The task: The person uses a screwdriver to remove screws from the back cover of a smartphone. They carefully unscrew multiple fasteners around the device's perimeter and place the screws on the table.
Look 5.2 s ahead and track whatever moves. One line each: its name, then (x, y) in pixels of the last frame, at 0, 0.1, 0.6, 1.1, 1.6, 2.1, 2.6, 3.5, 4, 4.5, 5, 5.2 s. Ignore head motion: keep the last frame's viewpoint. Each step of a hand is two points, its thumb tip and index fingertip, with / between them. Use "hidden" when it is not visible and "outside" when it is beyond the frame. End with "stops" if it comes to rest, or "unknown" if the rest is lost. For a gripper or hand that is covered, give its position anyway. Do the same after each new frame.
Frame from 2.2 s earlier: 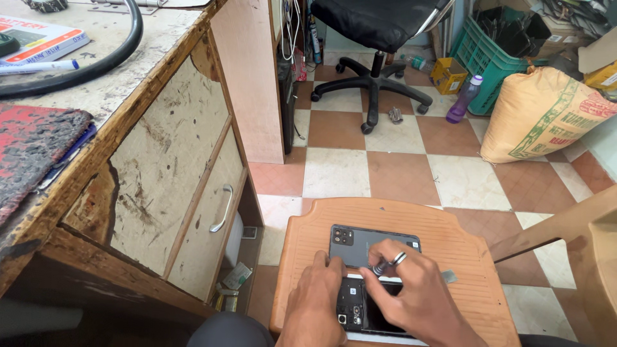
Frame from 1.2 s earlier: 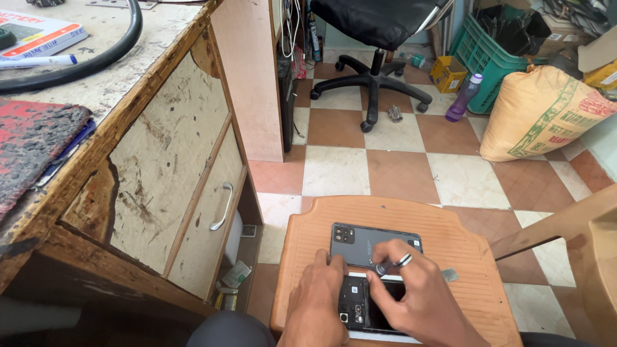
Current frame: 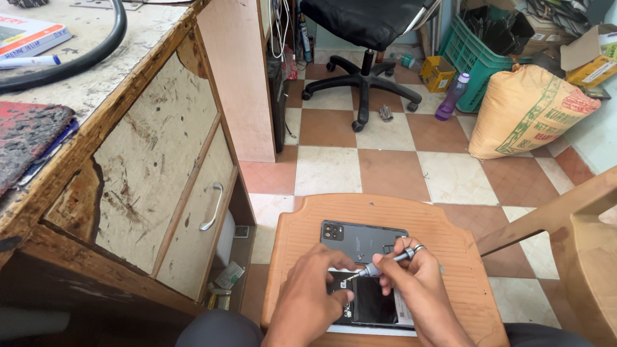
small grey precision screwdriver: (376, 268) (379, 265) (387, 261) (385, 260) (384, 269) (377, 278) (369, 286) (369, 284) (368, 283) (366, 286) (403, 243) (396, 243)
left hand: (347, 299)/(349, 268) (354, 295)/(351, 276) (352, 282)/(342, 275) (357, 288)/(348, 278) (334, 302)/(351, 285) (332, 314)/(351, 297) (338, 296)/(348, 268) (322, 301)/(327, 270) stops
right hand: (377, 257)/(391, 253) (380, 256)/(394, 252) (386, 253)/(402, 248) (383, 255)/(401, 246) (372, 276)/(385, 260) (366, 286)/(375, 269) (356, 292)/(349, 269) (366, 296)/(360, 267) (362, 296)/(355, 260) (355, 296)/(353, 265) (395, 242)/(408, 226) (388, 243)/(398, 227)

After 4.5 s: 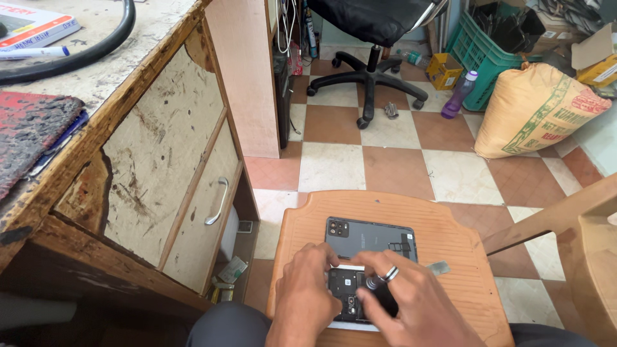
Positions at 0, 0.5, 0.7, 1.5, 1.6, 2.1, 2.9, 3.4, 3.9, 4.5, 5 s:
small grey precision screwdriver: (372, 282) (409, 240) (402, 240) (400, 239) (399, 239) (399, 240) (370, 257) (370, 258) (371, 257) (377, 254) (378, 253)
left hand: (330, 295)/(333, 263) (328, 299)/(332, 263) (329, 299)/(333, 262) (359, 258)/(358, 248) (360, 256)/(358, 253) (352, 253)/(353, 246) (317, 276)/(328, 266) (319, 271)/(329, 266) (319, 276)/(334, 264) (332, 271)/(330, 268) (331, 268)/(328, 267)
right hand: (362, 292)/(360, 261) (402, 239)/(415, 223) (394, 240)/(405, 224) (396, 241)/(409, 229) (396, 240)/(408, 227) (399, 239)/(410, 227) (357, 258)/(384, 247) (356, 259)/(381, 248) (360, 256)/(383, 246) (365, 252)/(388, 244) (366, 251)/(389, 242)

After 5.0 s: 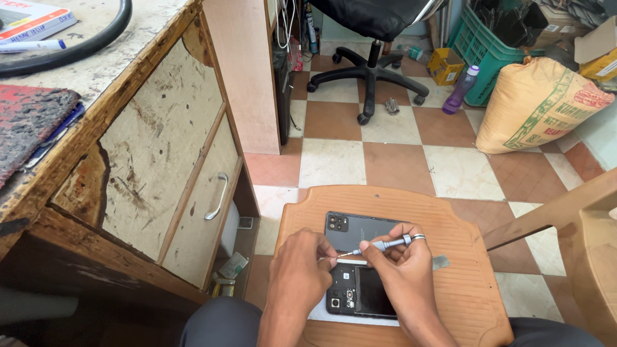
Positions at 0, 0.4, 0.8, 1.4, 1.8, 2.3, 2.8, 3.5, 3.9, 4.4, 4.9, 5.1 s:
small grey precision screwdriver: (377, 246) (376, 246) (373, 246) (364, 243) (361, 244) (354, 242) (341, 244) (354, 241) (350, 242) (348, 243) stops
left hand: (330, 261)/(327, 259) (330, 263)/(328, 260) (326, 265)/(328, 261) (321, 275)/(335, 258) (320, 273)/(335, 259) (320, 273)/(333, 256) (320, 275)/(326, 257) (331, 278)/(328, 262) stops
right hand: (366, 243)/(388, 235) (364, 246)/(389, 236) (362, 254)/(384, 233) (347, 255)/(362, 233) (346, 254)/(359, 230) (341, 256)/(349, 230) (329, 254)/(337, 233) (339, 249)/(344, 229) (340, 250)/(340, 229) (338, 250)/(344, 239) (338, 248)/(344, 243) (337, 253)/(340, 238)

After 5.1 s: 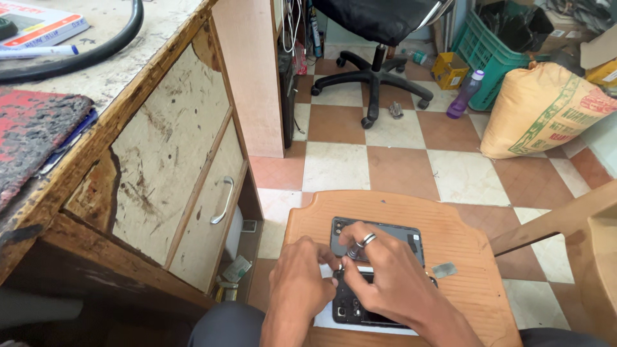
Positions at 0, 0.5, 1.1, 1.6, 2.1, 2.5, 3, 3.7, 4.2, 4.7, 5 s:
small grey precision screwdriver: (353, 252) (413, 220) (391, 234) (373, 257) (371, 261) (371, 262) (370, 261) (345, 265) (354, 259) (357, 258) (353, 262)
right hand: (343, 258)/(346, 243) (403, 218)/(411, 209) (393, 226)/(402, 217) (353, 264)/(385, 245) (353, 269)/(382, 249) (353, 270)/(382, 251) (352, 270)/(380, 247) (337, 275)/(330, 235) (337, 266)/(337, 235) (342, 264)/(336, 232) (341, 272)/(336, 233)

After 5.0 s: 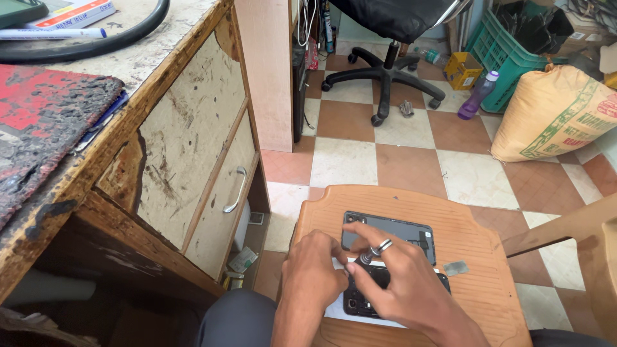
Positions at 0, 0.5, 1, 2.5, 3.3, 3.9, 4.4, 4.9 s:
small grey precision screwdriver: (365, 257) (366, 260) (369, 261) (384, 270) (387, 272) (370, 274) (379, 266) (381, 263)
left hand: (346, 275)/(339, 266) (345, 274)/(337, 262) (346, 270)/(340, 256) (342, 279)/(340, 259) (338, 282)/(340, 260) (348, 279)/(340, 260) (346, 285)/(338, 265) (342, 288)/(338, 264)
right hand: (352, 267)/(349, 229) (355, 271)/(352, 231) (350, 260)/(356, 239) (371, 276)/(402, 259) (372, 279)/(401, 258) (348, 276)/(348, 255) (365, 270)/(366, 257) (364, 266)/(373, 263)

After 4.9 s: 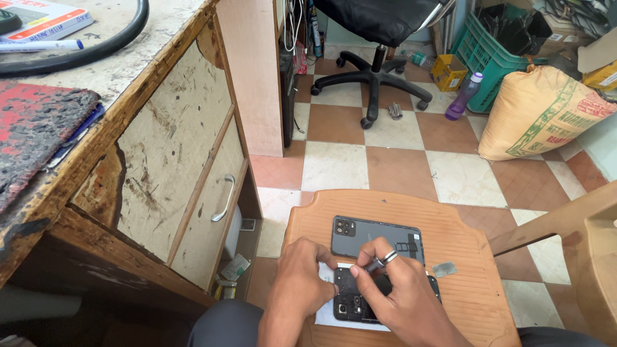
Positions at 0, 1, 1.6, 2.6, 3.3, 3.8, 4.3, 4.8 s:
small grey precision screwdriver: (371, 267) (362, 280) (359, 277) (365, 276) (406, 237) (404, 237) (407, 235) (411, 235)
left hand: (334, 293)/(330, 269) (335, 289)/(331, 269) (335, 288)/(329, 267) (337, 290)/(331, 266) (332, 282)/(331, 265) (363, 256)/(364, 236) (366, 248)/(370, 249) (369, 245)/(369, 247)
right hand: (355, 270)/(363, 267) (342, 280)/(348, 257) (357, 288)/(347, 253) (350, 282)/(354, 263) (406, 236)/(418, 228) (406, 234)/(416, 226) (409, 233)/(421, 223) (413, 232)/(424, 222)

